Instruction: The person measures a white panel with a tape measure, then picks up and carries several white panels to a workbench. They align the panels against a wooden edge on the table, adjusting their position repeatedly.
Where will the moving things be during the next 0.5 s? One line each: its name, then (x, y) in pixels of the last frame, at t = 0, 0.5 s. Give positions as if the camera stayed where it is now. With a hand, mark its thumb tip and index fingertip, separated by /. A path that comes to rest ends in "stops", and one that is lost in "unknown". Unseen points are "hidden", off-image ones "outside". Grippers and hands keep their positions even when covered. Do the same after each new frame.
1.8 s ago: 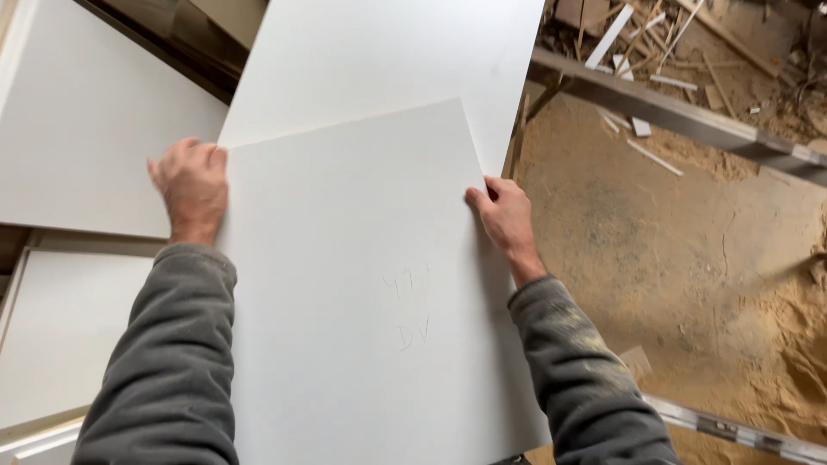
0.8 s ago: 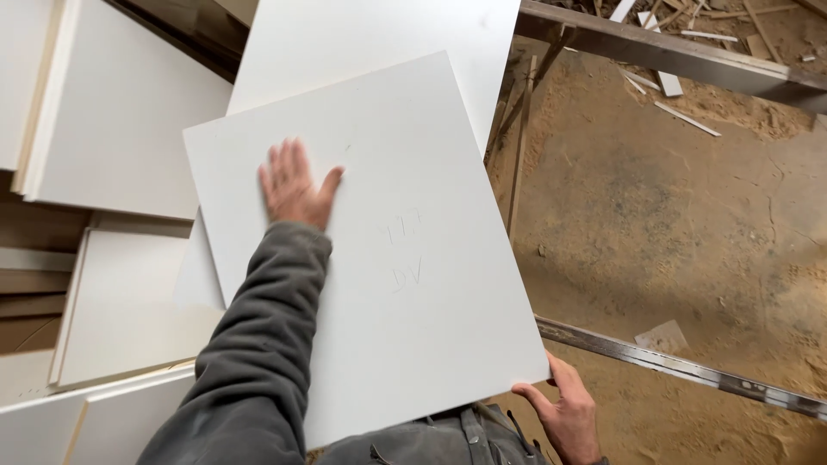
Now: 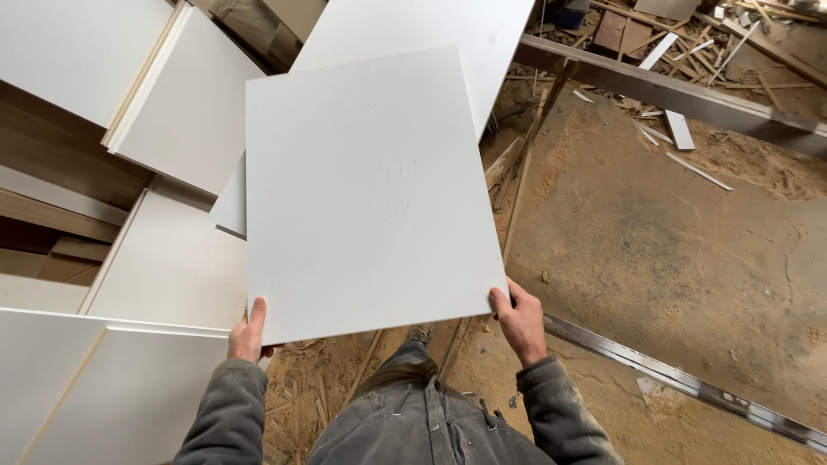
white panel with pencil markings: (368, 191) (359, 146)
left hand: (258, 301)/(273, 327) (262, 249)/(248, 249)
right hand: (496, 291)/(498, 275) (475, 243)/(491, 230)

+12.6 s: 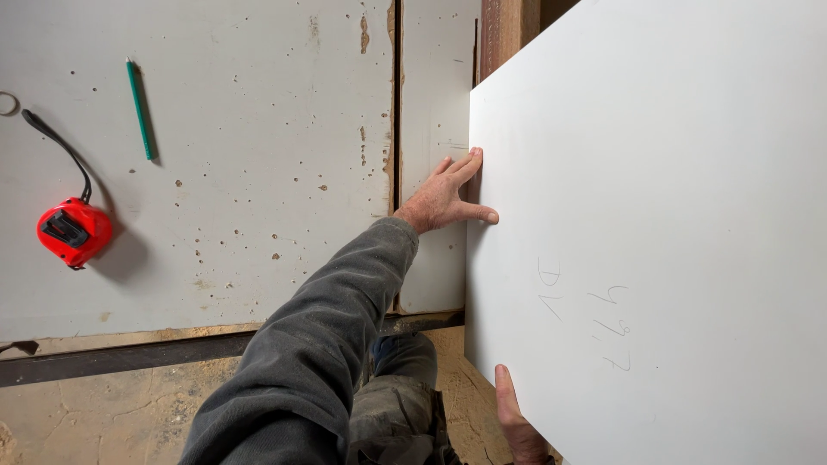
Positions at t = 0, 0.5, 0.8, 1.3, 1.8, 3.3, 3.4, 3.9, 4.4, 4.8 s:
white panel with pencil markings: (653, 245) (647, 229) (652, 219) (645, 207) (635, 181) (624, 119) (623, 113) (615, 93) (618, 70) (613, 40)
left hand: (495, 224)/(476, 155) (497, 208)/(478, 139) (499, 202)/(479, 132) (495, 190)/(475, 119) (486, 203)/(473, 121) (484, 205)/(475, 117) (484, 203)/(476, 116) (487, 189)/(479, 108) (491, 164)/(481, 83) (484, 146)/(474, 74)

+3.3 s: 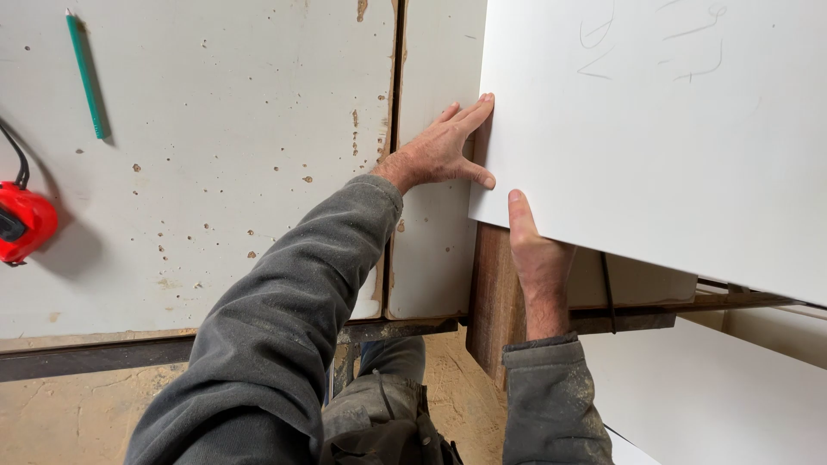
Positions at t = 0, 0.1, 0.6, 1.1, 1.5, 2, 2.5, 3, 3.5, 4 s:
white panel with pencil markings: (659, 110) (659, 103) (652, 79) (659, 51) (658, 15) (661, 3) outside outside outside outside
left hand: (491, 195)/(488, 94) (491, 194)/(488, 94) (496, 177)/(493, 84) (502, 150)/(498, 56) (496, 129)/(490, 45) (491, 127)/(489, 47) (491, 125)/(491, 45) (491, 120)/(492, 44) (489, 117)/(492, 41) (384, 91)/(374, 60)
right hand: (516, 198)/(529, 186) (518, 190)/(532, 178) (523, 153)/(545, 136) (530, 114)/(558, 96) (521, 98)/(546, 82) (518, 94)/(543, 81) (519, 90)/(545, 76) (520, 84)/(546, 72) (578, 48)/(601, 31) outside

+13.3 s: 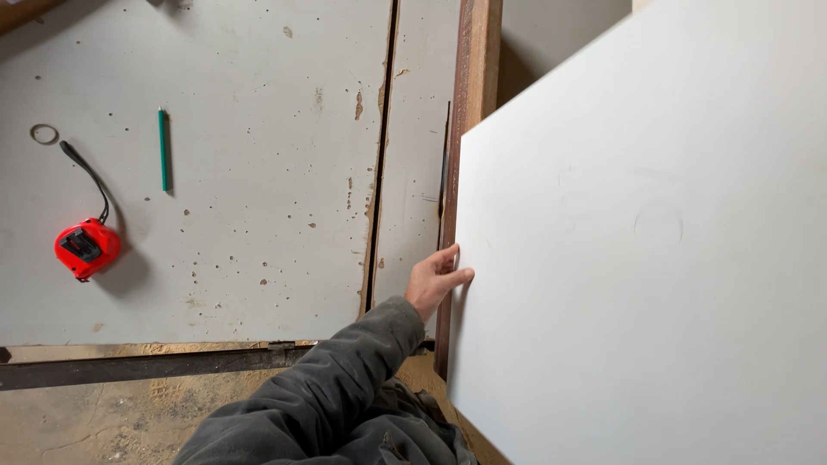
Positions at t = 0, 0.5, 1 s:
white panel with pencil markings: (653, 258) (654, 205) (651, 200)
left hand: (471, 270)/(455, 246) (473, 231)/(458, 218) (471, 227)/(457, 217)

